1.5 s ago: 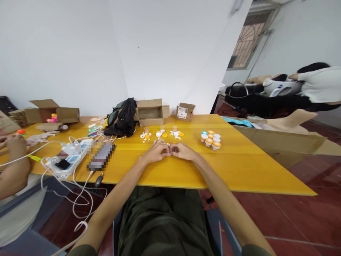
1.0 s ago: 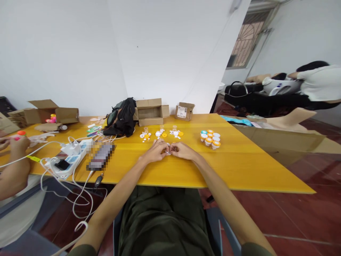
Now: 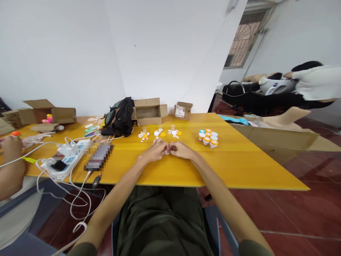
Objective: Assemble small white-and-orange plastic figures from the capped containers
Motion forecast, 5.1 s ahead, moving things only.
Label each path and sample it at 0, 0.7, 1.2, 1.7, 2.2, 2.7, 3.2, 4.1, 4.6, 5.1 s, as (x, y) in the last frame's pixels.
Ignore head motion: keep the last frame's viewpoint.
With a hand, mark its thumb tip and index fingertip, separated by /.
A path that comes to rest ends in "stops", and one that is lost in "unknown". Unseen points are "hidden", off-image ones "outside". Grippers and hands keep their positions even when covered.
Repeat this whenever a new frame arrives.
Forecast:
left hand: (165, 153)/(167, 153) (164, 152)/(165, 155) (164, 152)/(166, 154) (164, 152)/(166, 154) (164, 152)/(166, 154) (163, 148)/(166, 151) (164, 148)/(166, 151) (159, 147)/(163, 146) stops
right hand: (169, 153)/(168, 154) (168, 153)/(167, 154) (168, 152)/(168, 153) (170, 152)/(167, 154) (168, 153)/(167, 154) (169, 148)/(167, 148) (171, 143)/(169, 141) (166, 146)/(160, 147) stops

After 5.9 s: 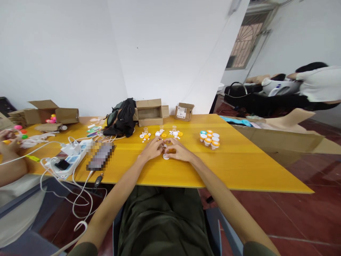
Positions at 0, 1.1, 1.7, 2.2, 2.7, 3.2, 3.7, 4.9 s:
white round plastic disc: (166, 156) (171, 146) (168, 145) (167, 152) (167, 152) (168, 151) (171, 146) hidden
left hand: (160, 148)/(166, 147) (161, 148)/(164, 149) (169, 150)/(167, 145) (170, 156)/(166, 152) (169, 158)/(165, 155) (169, 155)/(167, 152) (169, 153)/(169, 146) (170, 148)/(169, 151)
right hand: (163, 157)/(164, 156) (169, 146)/(170, 147) (165, 143)/(166, 146) (163, 152)/(165, 154) (163, 154)/(165, 155) (164, 147)/(166, 151) (167, 145)/(170, 144) (167, 142)/(168, 148)

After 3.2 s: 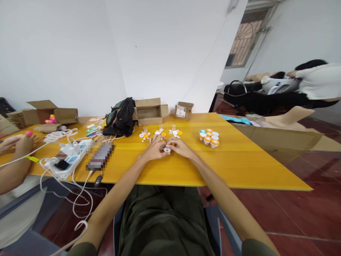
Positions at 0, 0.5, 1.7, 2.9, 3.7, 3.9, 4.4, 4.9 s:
left hand: (169, 154)/(166, 151) (169, 152)/(169, 145) (169, 148)/(169, 150) (169, 148)/(169, 151) (170, 146)/(169, 151) (170, 147)/(169, 151) (168, 145)/(169, 149) (164, 151)/(166, 154)
right hand: (164, 147)/(166, 150) (167, 144)/(170, 144) (167, 142)/(168, 147) (165, 153)/(168, 152) (166, 152)/(168, 152) (166, 153)/(167, 153) (167, 153)/(169, 151) (167, 156)/(169, 154)

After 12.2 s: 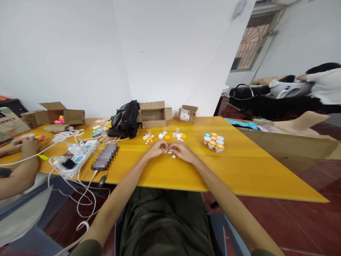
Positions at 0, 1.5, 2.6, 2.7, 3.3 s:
left hand: (163, 151)/(167, 149) (168, 149)/(169, 146) (166, 149)/(167, 146) (165, 148)/(167, 144) (170, 156)/(171, 158)
right hand: (168, 151)/(168, 151) (170, 150)/(169, 151) (175, 146)/(174, 150) (177, 146)/(176, 150) (177, 156)/(177, 158)

